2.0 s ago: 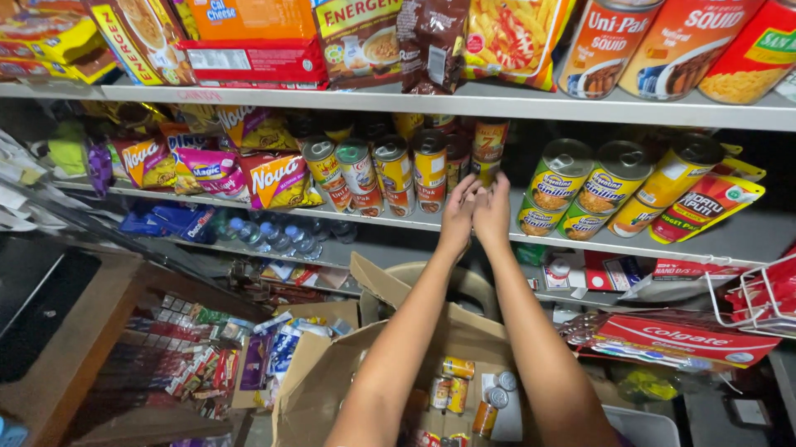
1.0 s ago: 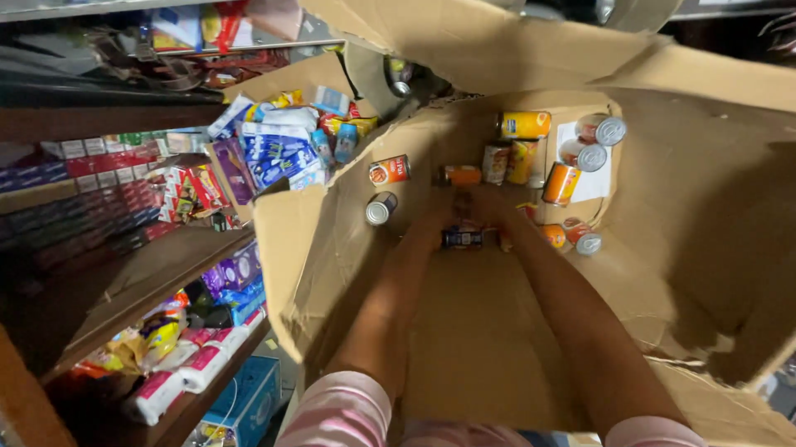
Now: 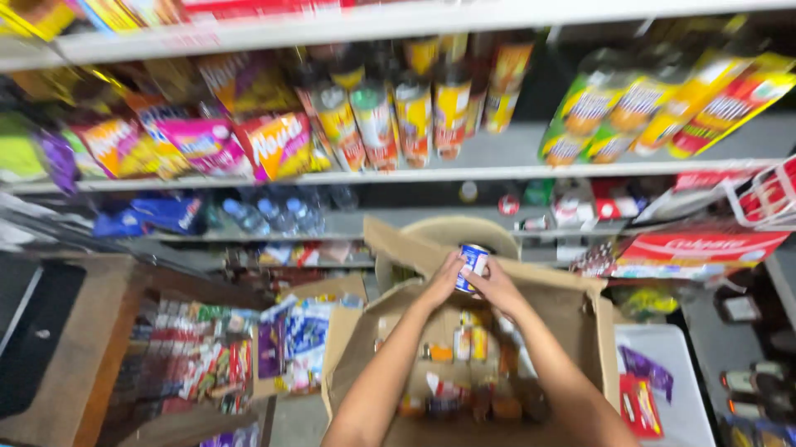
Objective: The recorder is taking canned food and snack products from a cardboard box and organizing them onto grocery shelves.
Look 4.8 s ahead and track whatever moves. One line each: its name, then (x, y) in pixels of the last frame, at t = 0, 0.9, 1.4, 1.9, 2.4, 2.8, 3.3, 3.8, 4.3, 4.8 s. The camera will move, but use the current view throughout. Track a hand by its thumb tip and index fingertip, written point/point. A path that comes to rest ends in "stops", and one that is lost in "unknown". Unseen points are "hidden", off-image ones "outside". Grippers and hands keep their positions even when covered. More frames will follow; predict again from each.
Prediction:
blue and white can: (471, 268) (491, 77) (487, 61) stops
red-orange Uni-Pak can: (391, 358) (391, 358) (391, 358) (391, 358) (392, 358) (397, 357) (466, 290) (518, 132) (511, 133) (492, 120)
left hand: (462, 258)/(468, 253) (476, 122)/(483, 108) (477, 169)/(472, 145) (444, 334)/(443, 331) (391, 364)/(388, 343) (397, 365)/(390, 347) (461, 300)/(458, 279) (506, 160)/(493, 127) (501, 175)/(494, 156) (481, 222)/(475, 201)
right hand: (469, 266)/(470, 263) (487, 108)/(492, 97) (489, 164)/(489, 150) (451, 333)/(441, 324) (407, 358)/(401, 348) (412, 363)/(406, 348) (457, 308)/(471, 285) (503, 152)/(532, 126) (504, 157)/(524, 144) (525, 182)/(521, 177)

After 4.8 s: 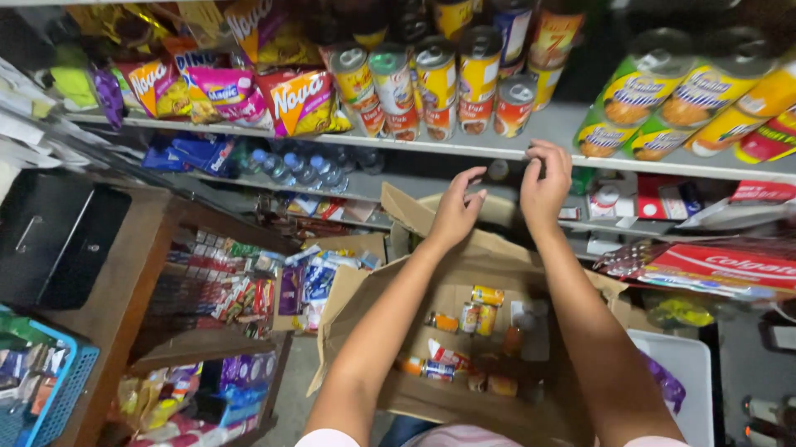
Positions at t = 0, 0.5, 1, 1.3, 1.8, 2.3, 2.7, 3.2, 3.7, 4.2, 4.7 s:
small yellow and orange can: (443, 322) (443, 322) (442, 323) (442, 315) (455, 267) (514, 117) (536, 30) (545, 20) stops
dark blue can with red and white label: (370, 321) (370, 321) (370, 321) (370, 321) hidden hidden hidden hidden hidden (389, 318) (421, 294)
left hand: (484, 194)/(482, 171) (455, 299)/(456, 294) (444, 332)/(430, 305) (435, 326)/(439, 310) (457, 285)/(471, 273) (508, 151)/(514, 104) (518, 99)/(513, 57) (496, 133)/(502, 97) (424, 269)/(420, 265) (397, 325)/(396, 314) (417, 296)/(414, 297)
right hand: (537, 160)/(533, 153) (456, 291)/(458, 286) (440, 335)/(439, 326) (454, 314)/(453, 312) (468, 227)/(461, 218) (507, 143)/(528, 105) (526, 77)/(558, 49) (509, 117)/(534, 90) (426, 272)/(427, 264) (415, 306)/(420, 293) (420, 308)/(432, 288)

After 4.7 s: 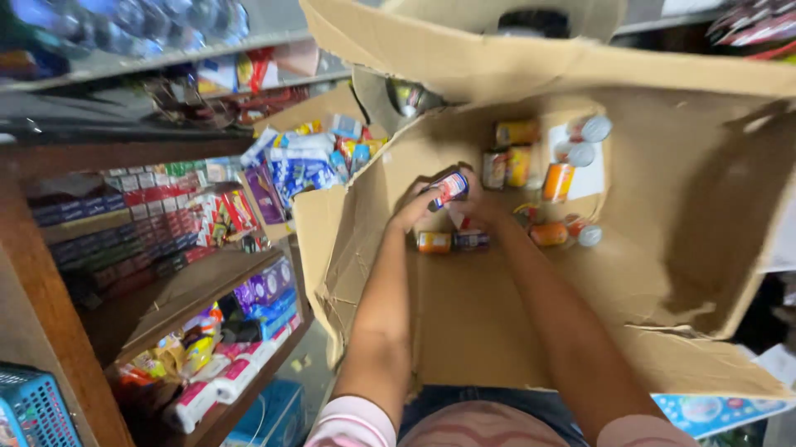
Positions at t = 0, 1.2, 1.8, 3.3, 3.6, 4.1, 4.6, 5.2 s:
tall yellow Argentina can: (517, 132) (517, 132) (517, 132) (506, 160) (527, 170) (709, 6) hidden hidden
left hand: (442, 189)/(437, 187) outside outside (501, 168)/(500, 160) (511, 157)/(518, 145) (634, 9)/outside outside outside

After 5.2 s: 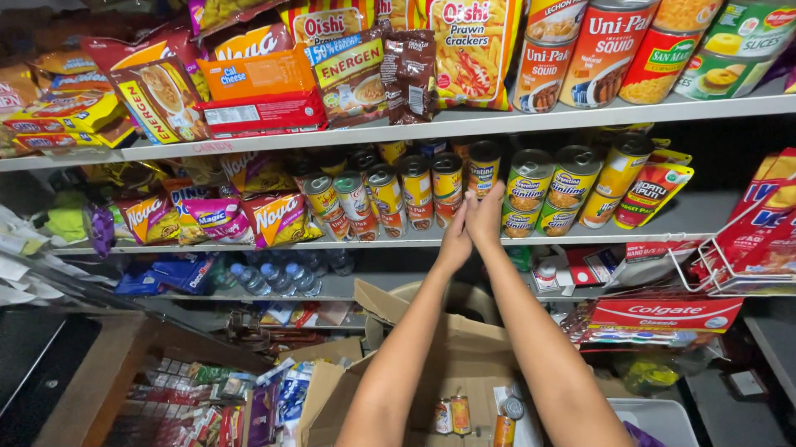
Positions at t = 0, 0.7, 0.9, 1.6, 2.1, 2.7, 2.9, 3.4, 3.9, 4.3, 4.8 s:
yellow can with orange picture: (460, 415) (460, 415) (455, 416) (442, 419) (443, 420) (462, 265) (449, 239) (451, 218) stops
left hand: (475, 220)/(469, 196) (464, 337)/(463, 326) (444, 373)/(440, 366) (441, 432)/(439, 413) (434, 411)/(430, 397) (447, 278)/(445, 265) (444, 255)/(434, 236) (448, 239)/(439, 235) (450, 243)/(444, 239) (457, 320)/(457, 309) (446, 423)/(451, 412)
right hand: (469, 194)/(494, 183) (465, 334)/(463, 327) (453, 364)/(445, 355) (425, 432)/(425, 418) (443, 435)/(446, 424) (450, 272)/(480, 246) (440, 249)/(464, 222) (452, 236)/(467, 222) (464, 236)/(465, 231) (468, 325)/(465, 318) (449, 437)/(449, 426)

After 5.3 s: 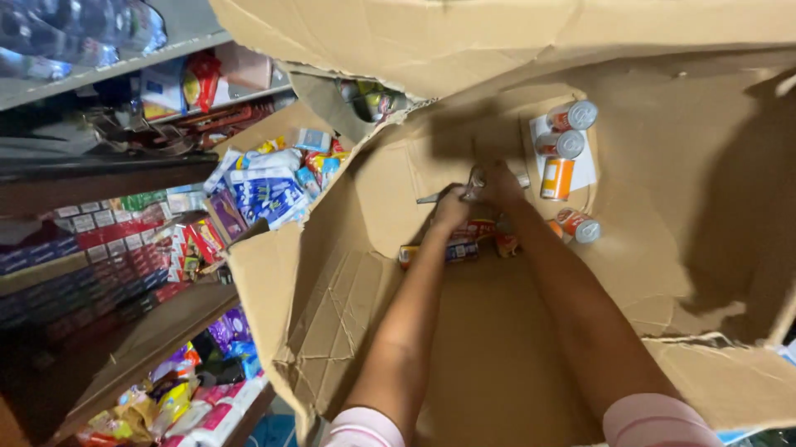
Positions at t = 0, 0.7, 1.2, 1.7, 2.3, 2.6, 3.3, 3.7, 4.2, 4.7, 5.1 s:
white label tuna can: (479, 183) outside hidden hidden hidden hidden hidden hidden hidden hidden hidden
orange and white Uni-Pak can: (561, 144) (561, 144) (561, 144) (561, 144) (561, 144) (561, 144) (561, 144) (562, 150) (553, 169) hidden hidden
left hand: (478, 200)/(475, 195) (633, 4)/outside unknown
right hand: (468, 191)/(478, 165) (615, 37)/outside unknown

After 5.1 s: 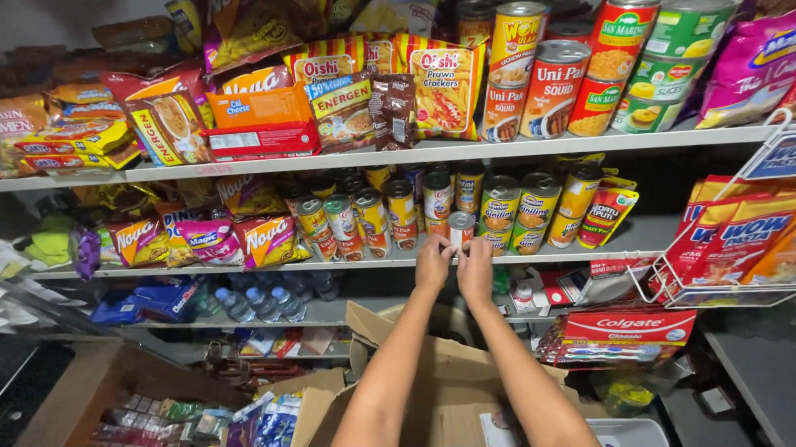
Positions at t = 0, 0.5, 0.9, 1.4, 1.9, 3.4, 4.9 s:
red-orange can with silver lid: (489, 426) (489, 426) (489, 426) (489, 426) (489, 426) (444, 292) (431, 229)
left hand: (453, 248)/(445, 243) (447, 249)/(446, 245) (446, 255)/(448, 247) (453, 318)/(446, 292) outside (449, 317)/(442, 289) (428, 261)/(424, 255)
right hand: (459, 253)/(467, 246) (448, 267)/(453, 244) (450, 269)/(453, 247) (454, 321)/(452, 297) outside/(435, 446) (438, 316)/(450, 288) (439, 252)/(441, 250)

